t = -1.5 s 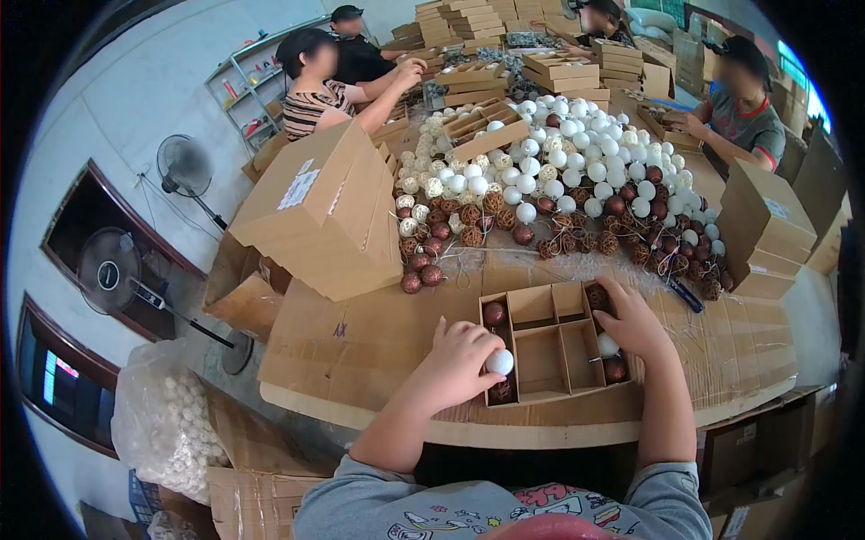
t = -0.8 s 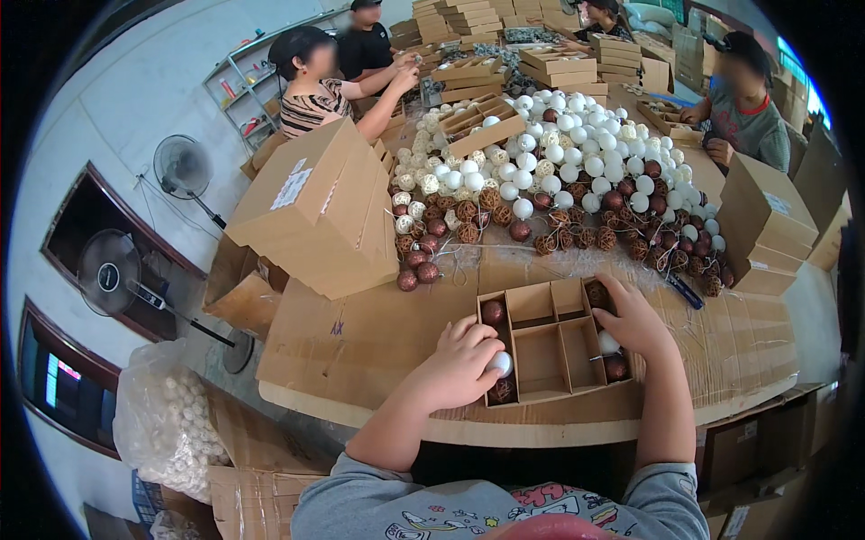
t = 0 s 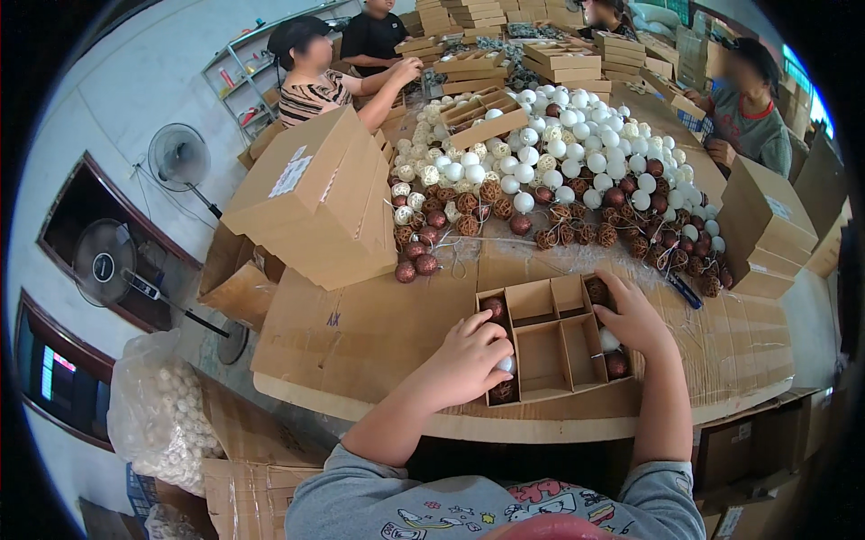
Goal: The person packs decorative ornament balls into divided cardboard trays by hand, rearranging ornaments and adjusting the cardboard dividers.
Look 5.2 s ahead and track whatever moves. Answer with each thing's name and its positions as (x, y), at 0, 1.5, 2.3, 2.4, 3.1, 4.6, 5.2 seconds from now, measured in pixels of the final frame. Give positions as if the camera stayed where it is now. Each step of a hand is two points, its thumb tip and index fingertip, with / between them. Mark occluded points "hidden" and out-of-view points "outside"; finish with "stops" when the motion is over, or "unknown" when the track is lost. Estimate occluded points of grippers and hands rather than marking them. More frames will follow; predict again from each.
cream wicker ball: hidden hidden (462, 243) (458, 247) (496, 310) (500, 329) (477, 320)
cream wicker ball: hidden hidden hidden hidden hidden (637, 277) (662, 280)
left hand: (506, 377)/(504, 354) (443, 208)/(448, 202) (473, 257)/(458, 231) (470, 261)/(453, 232) (502, 320)/(492, 299) (500, 337)/(505, 314) (476, 331)/(486, 306)

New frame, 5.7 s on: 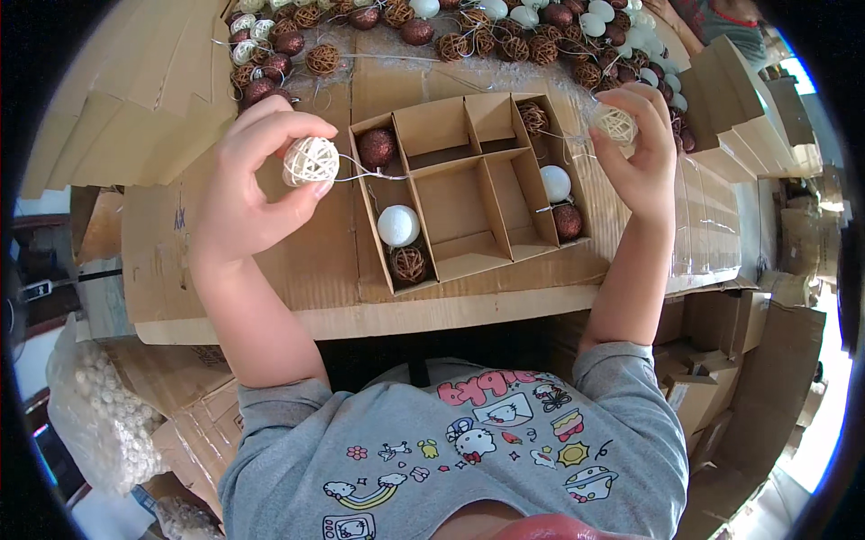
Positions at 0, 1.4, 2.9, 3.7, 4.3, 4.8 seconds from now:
cream wicker ball: (311, 162) (389, 182) (399, 180) stops
cream wicker ball: (614, 128) hidden (528, 138) stops
white ball ornament: (553, 184) hidden (555, 189) (598, 170) (542, 171) (569, 178)
left hand: (316, 180)/(330, 136) (380, 195)/(381, 166) (392, 161)/(388, 115) (558, 175)/(564, 128) (524, 185)/(554, 152) (545, 184)/(576, 167)
right hand: (599, 128)/(605, 95) (517, 159)/(534, 101) (550, 185)/(542, 173) (635, 132)/(636, 133) (550, 174)/(540, 166) (556, 142)/(548, 132)

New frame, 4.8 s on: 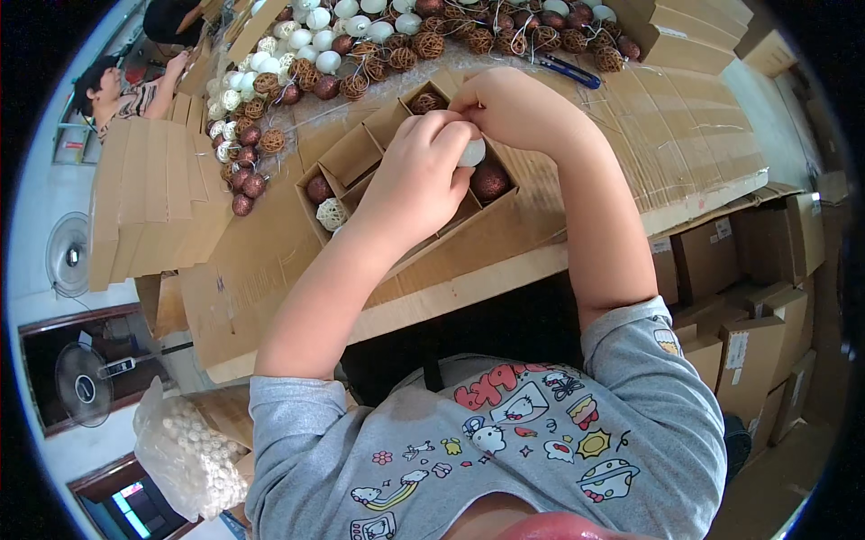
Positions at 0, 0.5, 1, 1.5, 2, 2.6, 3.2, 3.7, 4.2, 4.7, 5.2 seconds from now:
divided cardboard tray: (403, 182) (403, 182) (405, 185) (384, 124) (309, 44) (250, 1) stops
white ball ornament: (469, 150) (478, 159) (448, 136) (448, 136) (448, 136) hidden hidden hidden hidden hidden hidden
divided cardboard tray: outside outside outside outside outside outside outside hidden (422, 216) (390, 244) (390, 242)
left hand: (460, 164)/(473, 136) (473, 187)/(473, 147) (294, 204)/(272, 174) (303, 157)/(294, 129) (280, 162)/(291, 137) (318, 160)/(339, 155) (307, 160)/(331, 157) (309, 161)/(332, 157) (286, 169)/(301, 150) (349, 192)/(340, 159) (340, 199)/(328, 198)
right hand: (467, 120)/(460, 114) (466, 110)/(459, 107) (467, 122)/(471, 112) (483, 76)/(478, 68) outside outside outside unknown

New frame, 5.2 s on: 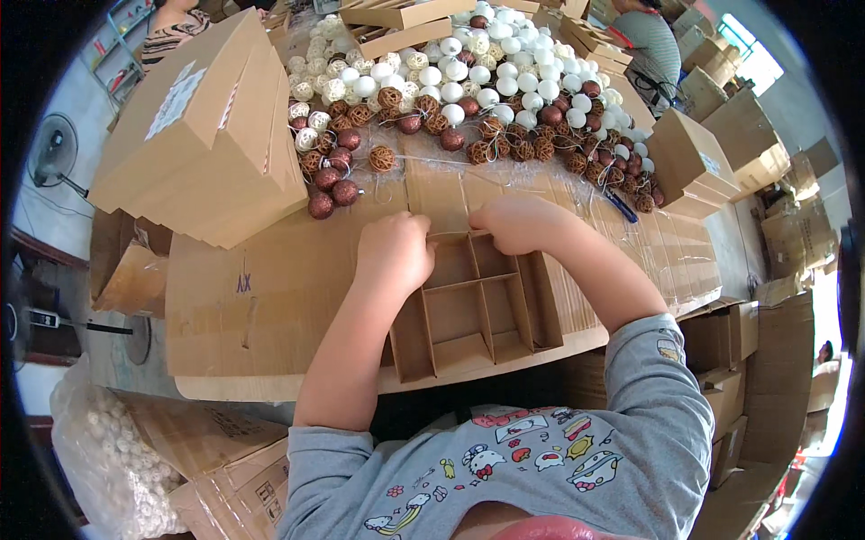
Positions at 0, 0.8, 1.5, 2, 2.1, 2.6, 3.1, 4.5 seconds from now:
divided cardboard tray: (473, 300) (487, 280) stops
brown glitter ball ornament: (320, 205) (358, 220) (415, 242) (356, 256) (344, 261) (298, 302) stops
brown glitter ball ornament: hidden (556, 119) (548, 201) (535, 278) (537, 279) (541, 281) stops
brown glitter ball ornament: hidden hidden hidden (330, 208) (330, 208) (324, 203) (317, 196) (339, 109)
left hand: (430, 246)/(418, 239) (364, 189)/(359, 174) (400, 247)/(399, 218) (331, 252)/(320, 228) (321, 256)/(307, 232) (322, 230)/(312, 198) (319, 216)/(303, 179) (318, 100)/(348, 99)
right hand: (503, 238)/(488, 231) (549, 129)/(560, 109) (541, 294)/(526, 268) (539, 290)/(532, 263) (541, 291)/(535, 264) (547, 294)/(540, 269) (549, 294)/(540, 269) (545, 290)/(547, 263)

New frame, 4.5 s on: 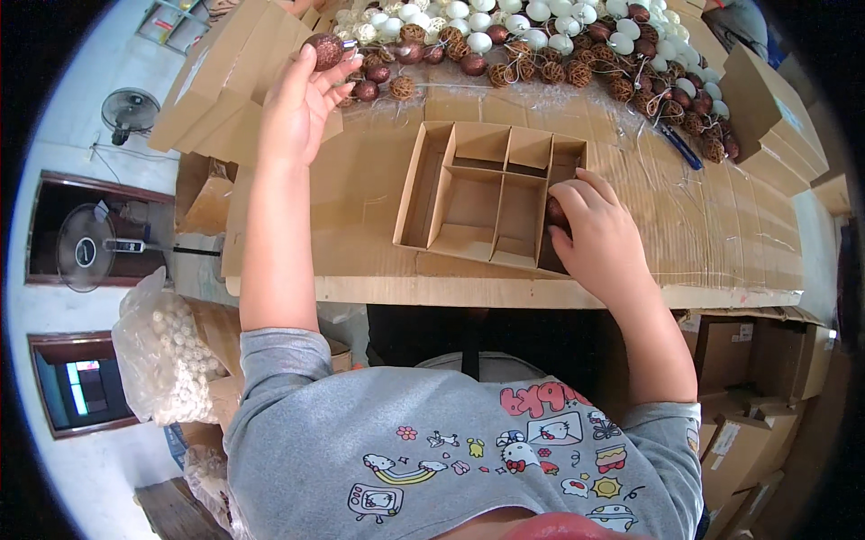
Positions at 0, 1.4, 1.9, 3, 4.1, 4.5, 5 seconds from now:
brown glitter ball ornament: (323, 53) (469, 155) (454, 156) (439, 146) (478, 135) (477, 130) (476, 150)
brown glitter ball ornament: hidden (505, 168) hidden (456, 183) (481, 184) (486, 165) (482, 192)
left hand: (296, 51)/(333, 43) (482, 141)/(488, 136) (478, 149)/(475, 142) (449, 135)/(453, 126) (457, 143)/(464, 119) (452, 150)/(471, 105) (446, 144)/(471, 126)
right hand: (562, 224)/(561, 191) (497, 134)/(487, 128) (490, 148)/(495, 141) (487, 180)/(486, 172) (496, 165)/(497, 152) (500, 156)/(497, 144) (502, 145)/(503, 136)

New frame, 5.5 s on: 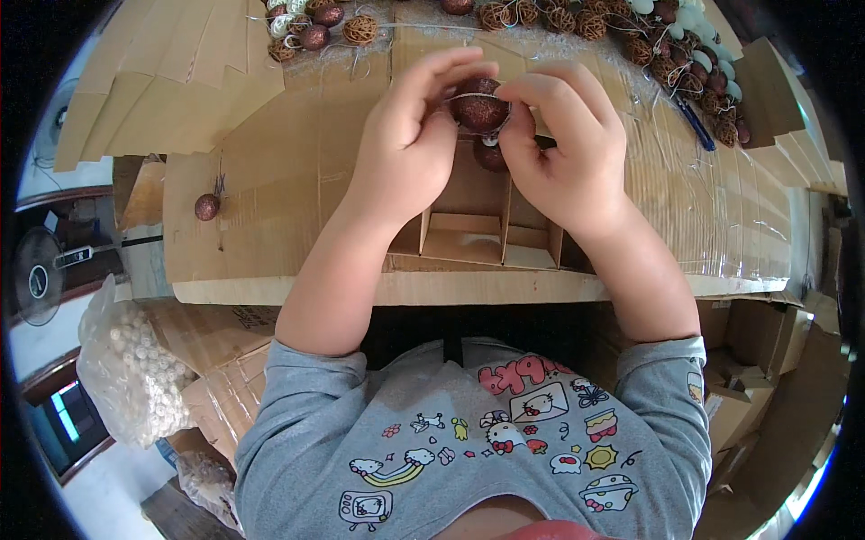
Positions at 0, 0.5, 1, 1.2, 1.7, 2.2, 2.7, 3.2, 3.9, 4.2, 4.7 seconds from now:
brown glitter ball ornament: (480, 104) (484, 108) (490, 110) (487, 109) (485, 97) (483, 104) (469, 158) (480, 165) (424, 150) (375, 113) (381, 83)
brown glitter ball ornament: (492, 153) (488, 152) (504, 166) (499, 159) (492, 144) (489, 130) (486, 116) (502, 126) (460, 123) (445, 122) (464, 131)
left hand: (446, 113)/(483, 74) (442, 113)/(485, 87) (452, 110)/(490, 71) (455, 119)/(486, 79) (448, 94)/(472, 67) (442, 80)/(467, 62) (471, 100)/(475, 70) (477, 121)/(483, 110) (416, 82)/(435, 78) (333, 57)/(346, 52) (384, 88)/(366, 28)
right hand: (520, 106)/(512, 89) (528, 111)/(519, 100) (523, 112)/(515, 102) (527, 107)/(517, 99) (529, 95)/(513, 82) (524, 90)/(516, 74) (516, 90)/(527, 79) (554, 58)/(565, 52) (478, 152)/(467, 101) (474, 161)/(453, 119) (464, 148)/(461, 109)

